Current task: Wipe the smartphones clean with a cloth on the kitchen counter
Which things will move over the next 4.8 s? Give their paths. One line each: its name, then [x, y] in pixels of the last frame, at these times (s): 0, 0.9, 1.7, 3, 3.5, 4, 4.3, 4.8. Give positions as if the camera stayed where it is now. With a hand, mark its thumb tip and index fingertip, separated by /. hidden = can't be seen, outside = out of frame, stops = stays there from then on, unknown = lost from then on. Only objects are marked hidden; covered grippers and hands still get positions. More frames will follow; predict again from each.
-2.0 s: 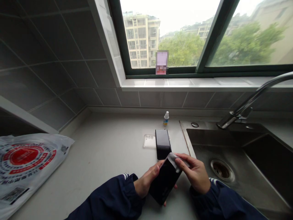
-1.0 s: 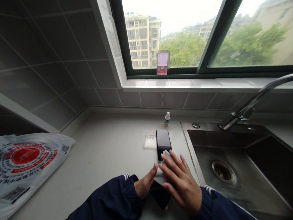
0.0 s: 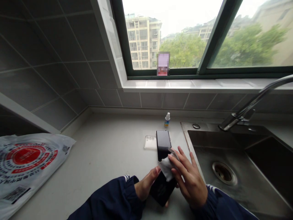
lavender smartphone: [165, 174] [160, 173] [161, 177] [160, 179] [160, 179] [161, 178] [162, 179] [161, 177]
light gray cleaning cloth: [167, 167] [172, 161] [177, 158] [175, 167] [179, 160] [178, 158] [180, 160] [177, 158]
right hand: [176, 170]/[170, 157] [173, 168]/[169, 175] [178, 164]/[174, 170] [174, 178]/[177, 183] [180, 168]/[183, 167] [180, 165]/[183, 172] [182, 161]/[181, 171] [175, 165]/[174, 172]

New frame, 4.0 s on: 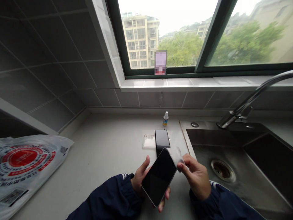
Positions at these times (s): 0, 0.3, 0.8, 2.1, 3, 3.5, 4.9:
light gray cleaning cloth: [176, 156] [178, 158] [175, 157] [173, 156] [172, 159] [167, 163] [171, 158]
right hand: [178, 163]/[181, 170] [180, 159]/[179, 169] [173, 164]/[172, 171] [177, 161]/[185, 169] [173, 164]/[176, 177] [169, 170]/[170, 179] [174, 162]/[170, 165]

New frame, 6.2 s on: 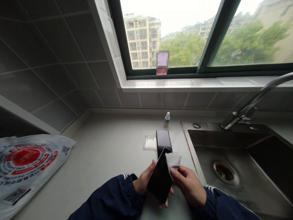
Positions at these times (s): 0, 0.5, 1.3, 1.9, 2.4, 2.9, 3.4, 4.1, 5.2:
light gray cleaning cloth: [173, 161] [175, 160] [180, 158] [178, 161] [177, 161] [177, 161] [177, 161] [177, 162] [181, 165]
left hand: [154, 159]/[174, 182] [153, 160]/[174, 177] [154, 160]/[175, 179] [154, 161]/[175, 180] [155, 162]/[176, 183] [155, 162]/[175, 187] [155, 162]/[174, 193] [155, 162]/[175, 189] [153, 160]/[174, 190]
right hand: [172, 168]/[166, 173] [173, 167]/[168, 172] [174, 165]/[170, 170] [179, 160]/[168, 174] [178, 161]/[173, 160] [178, 161]/[173, 162] [177, 162]/[173, 162] [177, 161]/[172, 165] [180, 161]/[176, 161]

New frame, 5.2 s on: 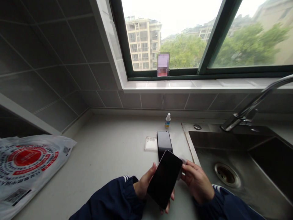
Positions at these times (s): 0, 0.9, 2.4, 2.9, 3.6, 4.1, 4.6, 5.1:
lavender smartphone: [164, 179] [164, 176] [165, 179] [165, 177] [169, 185] [164, 180] [163, 177] [161, 170]
light gray cleaning cloth: [182, 166] [177, 175] [182, 158] [183, 159] [177, 155] [177, 157] [159, 168] [157, 181]
left hand: [153, 162]/[175, 192] [154, 159]/[175, 170] [157, 161]/[176, 180] [157, 164]/[178, 186] [166, 188]/[175, 174] [156, 161]/[177, 186] [155, 160]/[174, 166] [147, 153]/[167, 158]
right hand: [181, 163]/[177, 162] [180, 163]/[170, 168] [180, 164]/[176, 158] [180, 167]/[178, 160] [181, 163]/[178, 158] [181, 164]/[177, 156] [162, 198]/[156, 174] [161, 214]/[153, 199]

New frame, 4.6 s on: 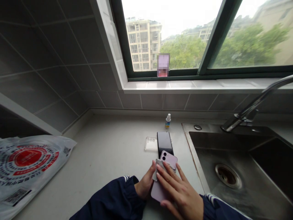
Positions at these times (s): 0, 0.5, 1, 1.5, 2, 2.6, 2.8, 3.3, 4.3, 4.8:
lavender smartphone: [163, 177] [162, 170] [162, 185] [164, 173] [163, 184] [162, 186] [162, 185] [162, 170] [162, 188] [165, 169]
light gray cleaning cloth: [159, 169] [157, 182] [168, 161] [158, 174] [162, 166] [167, 159] [166, 162] [158, 183] [167, 161] [156, 178]
left hand: [156, 160]/[175, 166] [148, 153]/[168, 158] [154, 159]/[172, 160] [151, 156]/[171, 161] [152, 161]/[174, 167] [156, 164]/[173, 163] [155, 162]/[173, 164] [147, 154]/[167, 157] [154, 166]/[172, 162] [146, 155]/[168, 157]
right hand: [162, 199]/[157, 175] [161, 215]/[154, 200] [170, 183]/[165, 164] [160, 212]/[153, 183] [163, 194]/[157, 174] [170, 181]/[164, 164] [165, 190]/[160, 169] outside/[150, 199] [169, 183]/[164, 166] [158, 215]/[152, 187]

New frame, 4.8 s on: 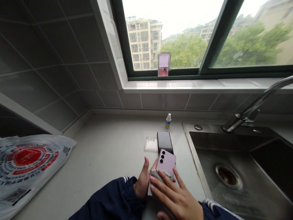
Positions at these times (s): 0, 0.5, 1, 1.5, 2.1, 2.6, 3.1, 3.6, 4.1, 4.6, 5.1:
lavender smartphone: [165, 169] [163, 187] [164, 169] [160, 177] [159, 171] [165, 192] [164, 196] [161, 196] [164, 184] [158, 170] [156, 166]
light gray cleaning cloth: [156, 178] [167, 161] [155, 179] [169, 160] [160, 177] [171, 163] [169, 164] [167, 167] [176, 162] [164, 165] [164, 173]
left hand: [146, 155]/[168, 158] [151, 165]/[173, 167] [146, 155]/[168, 157] [145, 154]/[168, 156] [148, 154]/[167, 158] [162, 170]/[180, 202] [162, 170]/[179, 180] [156, 165]/[175, 173] [153, 158]/[174, 165] [149, 153]/[161, 150] [147, 152]/[162, 150]
right hand: [158, 216]/[151, 188] [169, 185]/[164, 166] [159, 214]/[152, 188] [174, 181]/[169, 164] [161, 204]/[154, 184] [179, 176]/[174, 159] [174, 184]/[165, 171] [169, 191]/[160, 177] [182, 171]/[176, 158] [168, 195]/[165, 170] [171, 198]/[160, 186]

